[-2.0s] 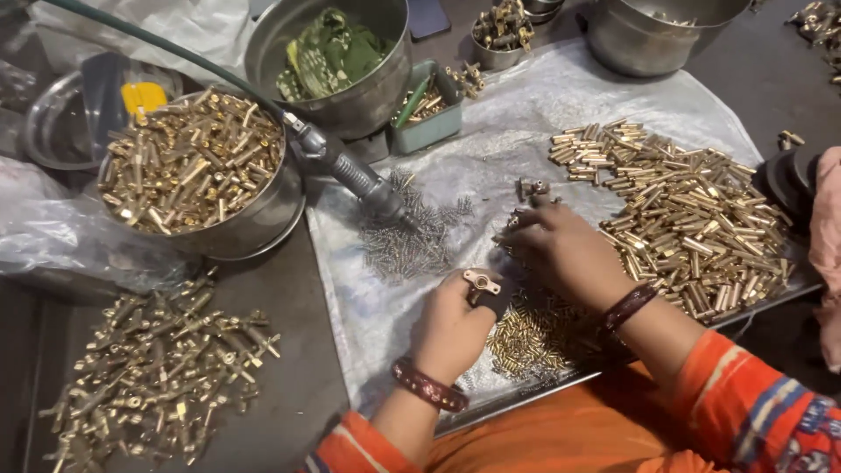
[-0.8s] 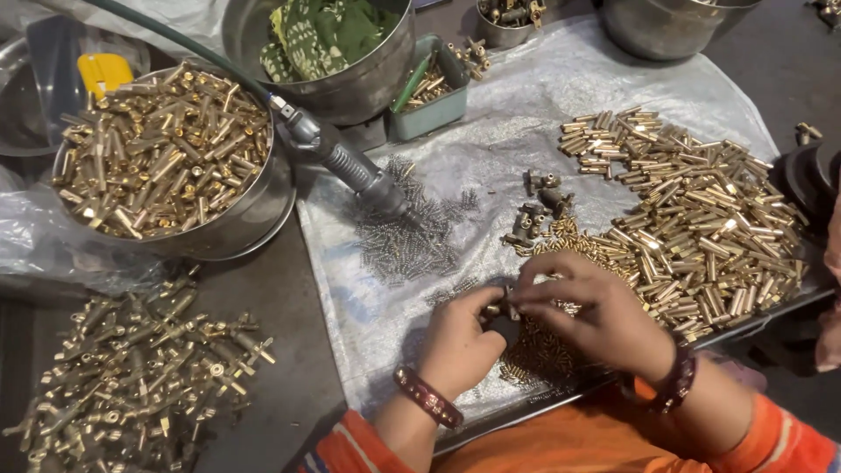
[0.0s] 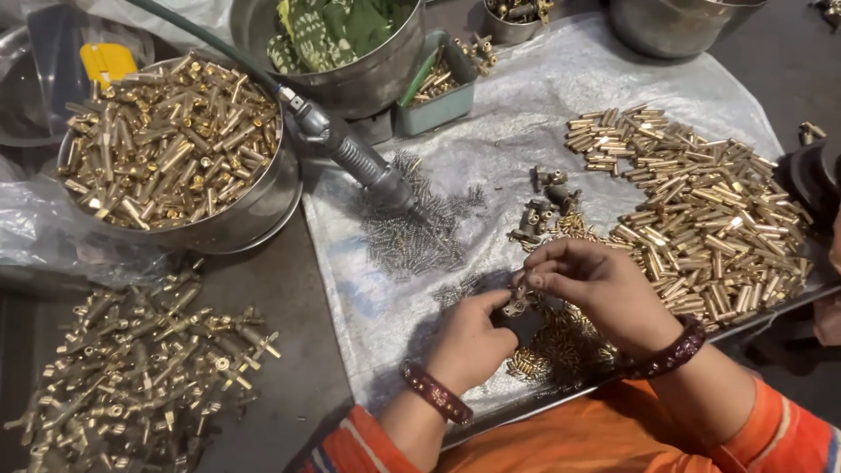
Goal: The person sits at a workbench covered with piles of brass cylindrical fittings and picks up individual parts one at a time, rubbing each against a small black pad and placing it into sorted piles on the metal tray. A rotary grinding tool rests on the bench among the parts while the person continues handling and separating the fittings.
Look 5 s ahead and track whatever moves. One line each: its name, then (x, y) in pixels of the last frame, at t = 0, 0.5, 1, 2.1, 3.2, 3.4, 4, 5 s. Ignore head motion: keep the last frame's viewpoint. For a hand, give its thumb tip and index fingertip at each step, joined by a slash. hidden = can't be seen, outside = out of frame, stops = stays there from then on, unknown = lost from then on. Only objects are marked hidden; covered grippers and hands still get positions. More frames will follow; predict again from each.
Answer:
brass valve fitting: (516, 301) (510, 302) (503, 302) (507, 309) (499, 316) (501, 319) (510, 335) hidden
brass valve fitting: hidden hidden hidden hidden hidden (536, 216) (548, 219) (470, 256)
left hand: (517, 331)/(525, 306) (528, 321)/(546, 306) (500, 279)/(518, 306) (507, 285)/(524, 304) (492, 282)/(509, 299) (501, 281)/(517, 306) (505, 300)/(529, 289) (453, 264)/(461, 239)
right hand: (543, 280)/(531, 264) (546, 314)/(523, 266) (544, 282)/(535, 264) (562, 265)/(555, 250) (516, 309)/(517, 290) (535, 251)/(536, 234) (570, 222)/(566, 206) (504, 307)/(484, 286)

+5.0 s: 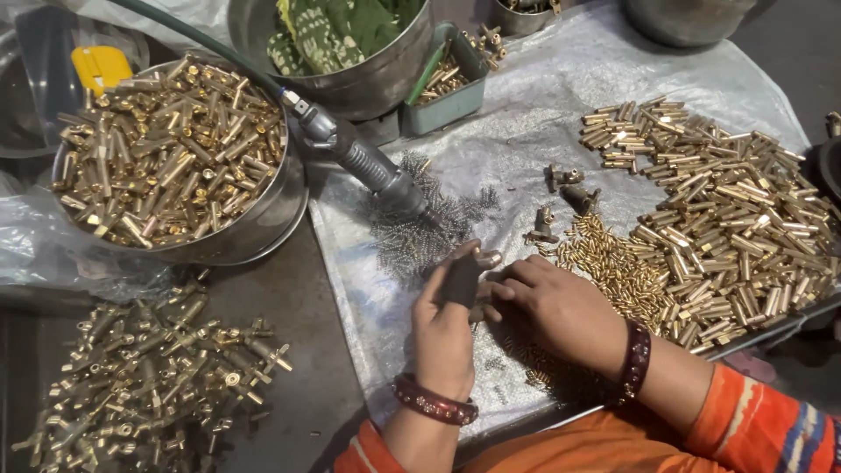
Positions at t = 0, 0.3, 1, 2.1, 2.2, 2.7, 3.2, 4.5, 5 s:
brass valve fitting: (485, 260) (487, 270) (503, 290) (516, 307) stops
left hand: (467, 269)/(474, 242) (493, 281)/(495, 250) (521, 304)/(534, 289) (533, 327)/(546, 304) (534, 327)/(551, 304) (538, 323)/(552, 309) (540, 325)/(553, 311) (537, 326)/(542, 301) (536, 325)/(542, 303)
right hand: (520, 311)/(499, 290) (557, 280)/(552, 253) (562, 280)/(546, 256) (543, 297)/(541, 285) (575, 261)/(577, 243) (655, 232)/(654, 215) (657, 223)/(660, 204) (560, 320)/(543, 295) (558, 319)/(541, 296)

